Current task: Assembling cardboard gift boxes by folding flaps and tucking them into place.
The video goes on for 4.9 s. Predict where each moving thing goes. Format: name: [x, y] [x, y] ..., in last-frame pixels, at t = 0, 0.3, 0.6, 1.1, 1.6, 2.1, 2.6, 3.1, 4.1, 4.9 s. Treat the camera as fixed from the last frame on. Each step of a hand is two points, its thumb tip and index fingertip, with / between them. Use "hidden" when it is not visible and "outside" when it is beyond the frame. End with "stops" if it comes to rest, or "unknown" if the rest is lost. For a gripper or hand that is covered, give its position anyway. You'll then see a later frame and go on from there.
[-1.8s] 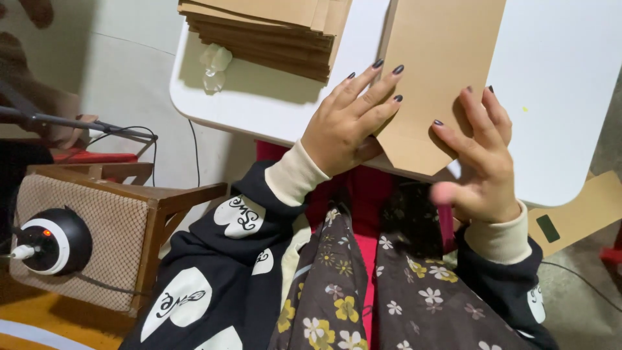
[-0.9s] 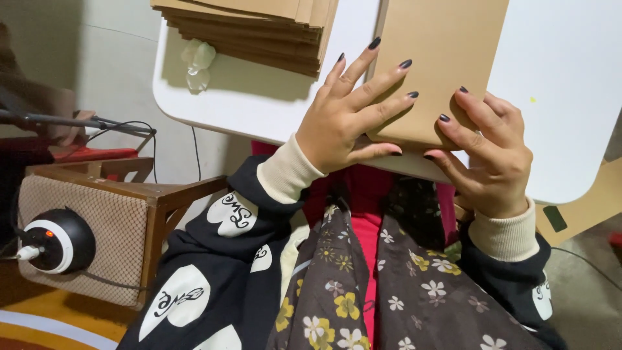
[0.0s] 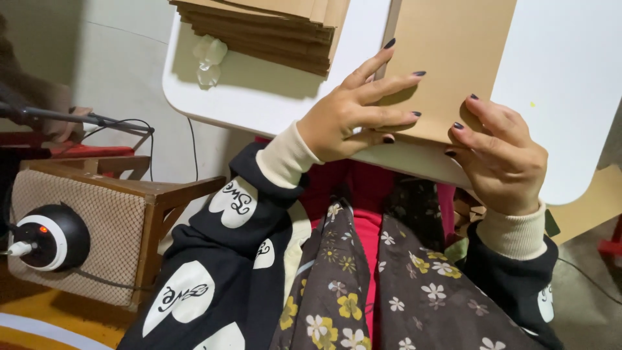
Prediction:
left hand: [394, 131]/[416, 117] [380, 129]/[411, 103] [379, 129]/[399, 113] [370, 128]/[380, 124] [372, 125]/[383, 123] [362, 122]/[402, 105] [374, 108]/[402, 105] [391, 120]/[391, 119] [397, 140]/[402, 141] [398, 136]/[418, 98]
right hand: [450, 141]/[457, 130] [449, 147]/[460, 130] [449, 149]/[460, 127] [448, 149]/[458, 128] [451, 145]/[460, 127] [454, 139]/[461, 124] [452, 128]/[452, 136] [460, 124]/[450, 131] [462, 129]/[438, 144] [430, 192]/[475, 107]

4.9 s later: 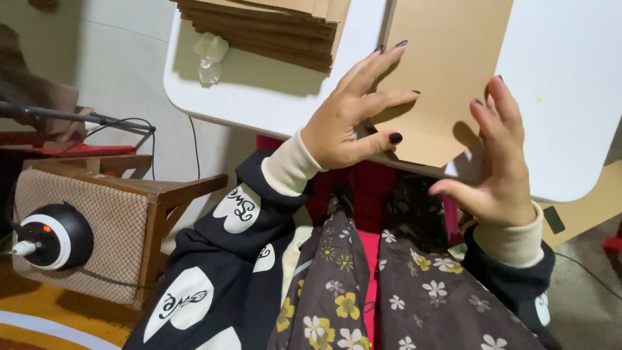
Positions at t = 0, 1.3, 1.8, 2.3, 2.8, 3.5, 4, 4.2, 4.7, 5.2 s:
left hand: [398, 135]/[419, 97] [387, 127]/[412, 98] [378, 134]/[359, 96] [358, 127]/[356, 124] [378, 126]/[378, 137] [386, 134]/[375, 147] [392, 145]/[383, 157] [396, 147]/[384, 162] [393, 142]/[382, 153] [391, 143]/[389, 154]
right hand: [431, 191]/[476, 105] [415, 131]/[427, 117] [412, 135]/[428, 118] [413, 136]/[429, 118] [412, 141]/[429, 115] [418, 148]/[433, 114] [469, 138]/[460, 151] [468, 137]/[459, 152] [452, 144]/[449, 163] [445, 150]/[437, 168]

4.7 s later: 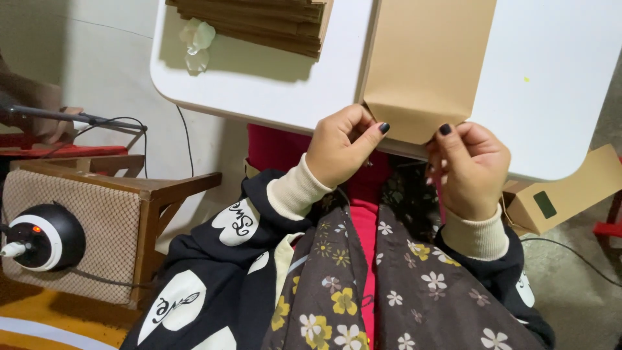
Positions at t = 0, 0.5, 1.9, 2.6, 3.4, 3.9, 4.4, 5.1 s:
brown cardboard gift box with window: [428, 51] [428, 53] [424, 43] [437, 25] [484, 37] [485, 30] [477, 30] [460, 60]
left hand: [384, 127]/[373, 138] [382, 128]/[380, 140] [386, 105]/[405, 80] [424, 118]/[425, 72] [458, 132]/[483, 104] [455, 136]/[467, 83] [454, 142]/[451, 67] [422, 150]/[441, 94]
right hand: [443, 127]/[440, 146] [436, 134]/[429, 152] [446, 121]/[446, 89] [413, 134]/[438, 94] [473, 124]/[490, 128] [449, 127]/[464, 124] [443, 123]/[461, 117] [484, 147]/[492, 131]

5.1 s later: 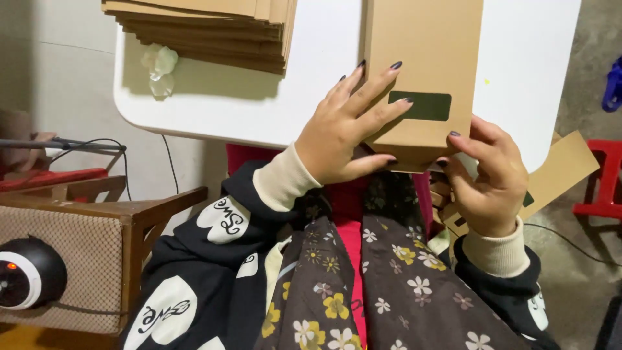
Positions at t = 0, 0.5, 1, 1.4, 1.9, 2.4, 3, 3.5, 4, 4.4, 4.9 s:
brown cardboard gift box with window: [423, 68] [425, 70] [426, 72] [424, 74] [420, 65] [446, 38] [458, 63] [478, 34] [472, 61] [467, 70] [474, 73]
left hand: [395, 157]/[408, 103] [388, 148]/[408, 109] [389, 148]/[408, 111] [378, 147]/[408, 110] [376, 132]/[406, 104] [367, 115]/[392, 111] [341, 98]/[336, 34] [402, 155]/outside [391, 110]/[370, 27] [364, 128]/[352, 75] [361, 129]/[356, 81]
right hand: [453, 151]/[458, 136] [406, 129]/[408, 144] [416, 138]/[419, 149] [440, 166]/[458, 145] [422, 138]/[440, 123] [460, 101]/[462, 46] [422, 131]/[448, 87] [528, 131]/[589, 102] [434, 129]/[469, 67] [403, 136]/[415, 96] [417, 134]/[416, 104]

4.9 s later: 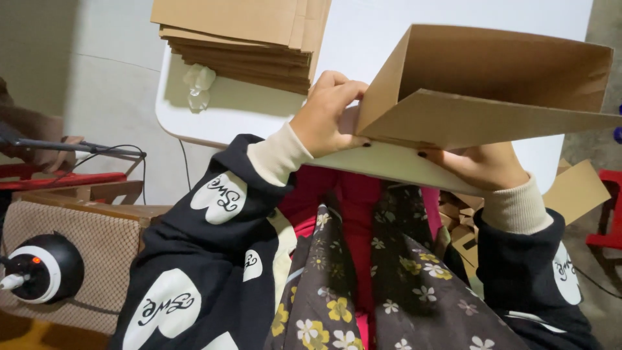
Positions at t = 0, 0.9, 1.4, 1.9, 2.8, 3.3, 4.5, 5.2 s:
brown cardboard gift box with window: [481, 97] [419, 62] [426, 65] [419, 68] [416, 70] [410, 75] [408, 80] [409, 81]
left hand: [374, 144]/[372, 100] [378, 127]/[388, 91] [379, 128]/[396, 102] [363, 135]/[381, 121] [356, 137]/[355, 138] [370, 148]/[378, 103] [379, 152]/[395, 107] [366, 143]/[388, 102]
right hand: [426, 151]/[427, 123] [448, 116]/[474, 73] [428, 134]/[432, 112] [431, 149]/[433, 136] [433, 153]/[439, 142] [433, 155]/[439, 142] [434, 150]/[434, 145] [410, 142]/[420, 134]

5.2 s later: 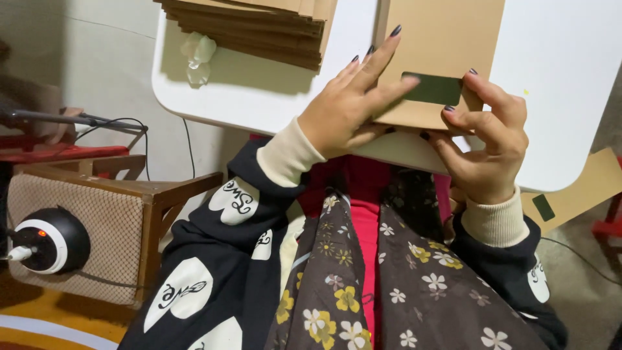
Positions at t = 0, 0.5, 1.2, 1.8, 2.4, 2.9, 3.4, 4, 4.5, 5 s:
brown cardboard gift box with window: [439, 56] [449, 51] [443, 46] [440, 45] [467, 48] [445, 38] [448, 29] [453, 26] [440, 39] [436, 47]
left hand: [384, 125]/[414, 81] [361, 106]/[376, 76] [372, 103]/[362, 97] [392, 132]/[398, 62] [407, 143]/[405, 95] [424, 142]/[435, 99] [423, 142]/[437, 94] [428, 132]/[443, 95] [416, 137]/[423, 98] [395, 145]/[373, 86]
right hand: [434, 126]/[447, 118] [433, 120]/[451, 109] [436, 115]/[453, 104] [444, 133]/[507, 75] [444, 139]/[488, 116] [423, 136]/[442, 122] [410, 137]/[430, 120] [429, 118]/[420, 129] [439, 140]/[456, 119] [389, 147]/[404, 104]

